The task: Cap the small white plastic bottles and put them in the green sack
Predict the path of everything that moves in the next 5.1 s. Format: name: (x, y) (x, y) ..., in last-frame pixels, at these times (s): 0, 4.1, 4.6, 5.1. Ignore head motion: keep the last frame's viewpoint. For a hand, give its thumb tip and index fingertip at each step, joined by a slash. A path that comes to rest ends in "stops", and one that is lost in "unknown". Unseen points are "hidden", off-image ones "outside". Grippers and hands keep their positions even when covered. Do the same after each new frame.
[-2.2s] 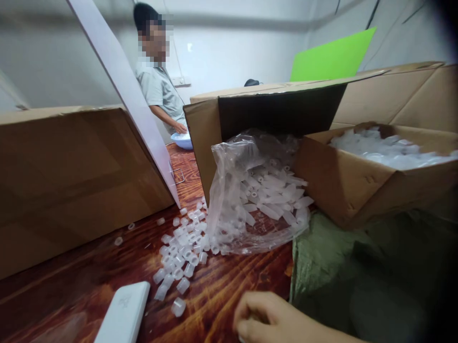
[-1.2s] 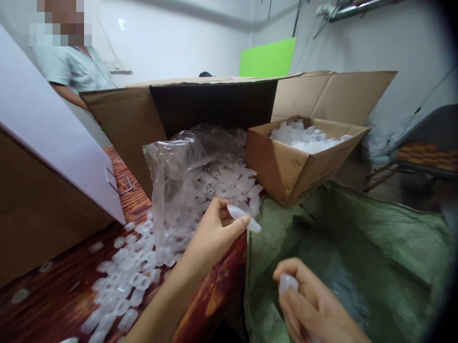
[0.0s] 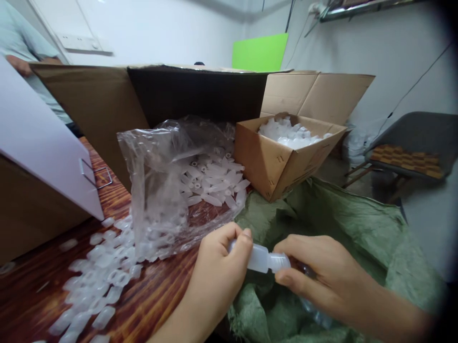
left hand: (252, 231)/(242, 255) (170, 210)/(170, 206) (177, 219)/(172, 211) (186, 203)/(183, 194)

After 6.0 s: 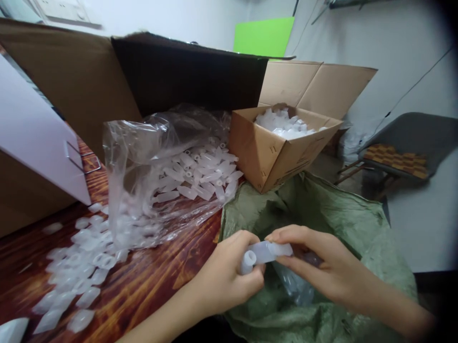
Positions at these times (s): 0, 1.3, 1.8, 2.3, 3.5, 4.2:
small white plastic bottle: (262, 252) (267, 279) (264, 271) (292, 230) hidden hidden
translucent plastic cap: (283, 250) (282, 277) (275, 268) (298, 237) hidden hidden
small white plastic bottle: (248, 262) (253, 288) (250, 280) (245, 261) (214, 214) (208, 226)
translucent plastic cap: hidden hidden hidden hidden (229, 205) (220, 222)
left hand: (255, 269)/(259, 263) (256, 295)/(261, 283) (254, 289)/(258, 277) (253, 261)/(248, 241) (218, 214)/(220, 204) (207, 205)/(210, 230)
right hand: (284, 254)/(273, 246) (293, 301)/(274, 253) (275, 270)/(285, 278) (308, 255)/(318, 248) (222, 208)/(226, 206) (213, 222)/(224, 228)

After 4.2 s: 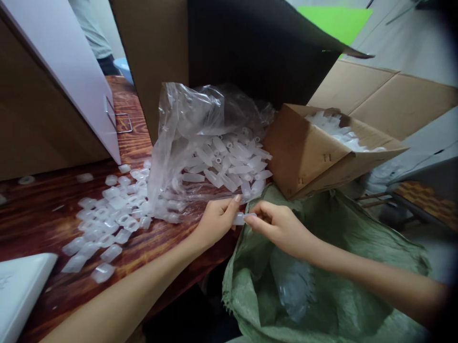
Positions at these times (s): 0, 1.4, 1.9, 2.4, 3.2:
small white plastic bottle: (237, 218) (277, 253) hidden hidden hidden
translucent plastic cap: (249, 218) (300, 260) hidden hidden hidden
small white plastic bottle: hidden hidden hidden (245, 184) (262, 238)
translucent plastic cap: hidden hidden (325, 304) (279, 315) (283, 243)
left hand: (242, 197)/(236, 223) (239, 205)/(237, 200) (195, 182)/(197, 179) (239, 206)/(249, 187) (263, 221)/(257, 235)
right hand: (244, 215)/(251, 225) (293, 263)/(308, 269) (304, 273)/(302, 265) (272, 305)/(271, 303) (284, 254)/(281, 243)

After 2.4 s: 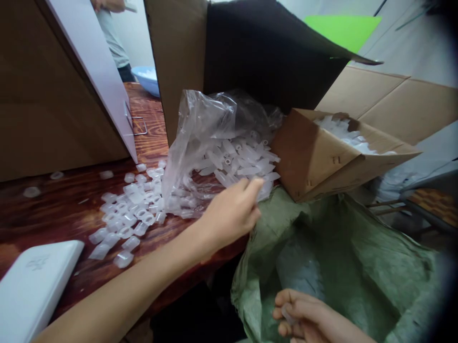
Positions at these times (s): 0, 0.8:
small white plastic bottle: (256, 183) (272, 236)
translucent plastic cap: (288, 313) (293, 241)
left hand: (251, 204)/(260, 186) (273, 220)/(267, 233)
right hand: (282, 303)/(280, 301) (295, 252)/(292, 240)

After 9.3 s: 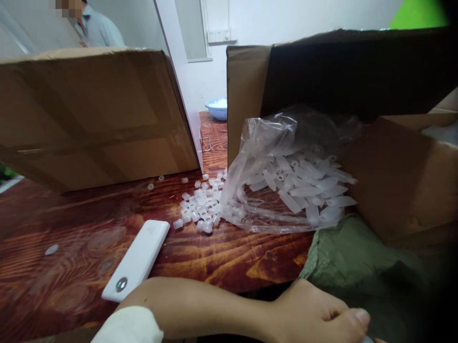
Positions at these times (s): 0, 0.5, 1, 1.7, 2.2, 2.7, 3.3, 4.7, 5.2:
small white plastic bottle: (366, 339) outside (356, 338) outside hidden hidden hidden hidden hidden
left hand: (362, 324)/outside (367, 330)/outside (354, 311)/(328, 330) (361, 308)/(342, 323) (301, 209)/(303, 203) (313, 208)/(310, 202) outside outside (412, 309)/(402, 309)

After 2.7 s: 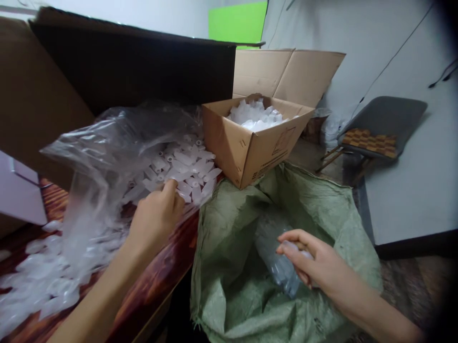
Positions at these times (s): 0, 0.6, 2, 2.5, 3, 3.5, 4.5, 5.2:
small white plastic bottle: hidden (246, 251) (248, 275) hidden hidden hidden hidden hidden
translucent plastic cap: (290, 248) (271, 254) (271, 282) hidden hidden hidden hidden hidden
small white plastic bottle: hidden hidden hidden hidden hidden (227, 230) (237, 261) (251, 271)
translucent plastic cap: hidden hidden hidden hidden hidden (263, 234) (268, 269) (279, 283)
left hand: (179, 198)/(179, 193) (242, 238)/(251, 246) (247, 233)/(238, 268) (232, 234)/(234, 235) (175, 206)/(181, 202) (235, 218)/(227, 222) (230, 236)/(231, 253) (239, 247)/(242, 258)
right hand: (281, 242)/(278, 244) (269, 262)/(263, 249) (281, 283)/(258, 275) unknown

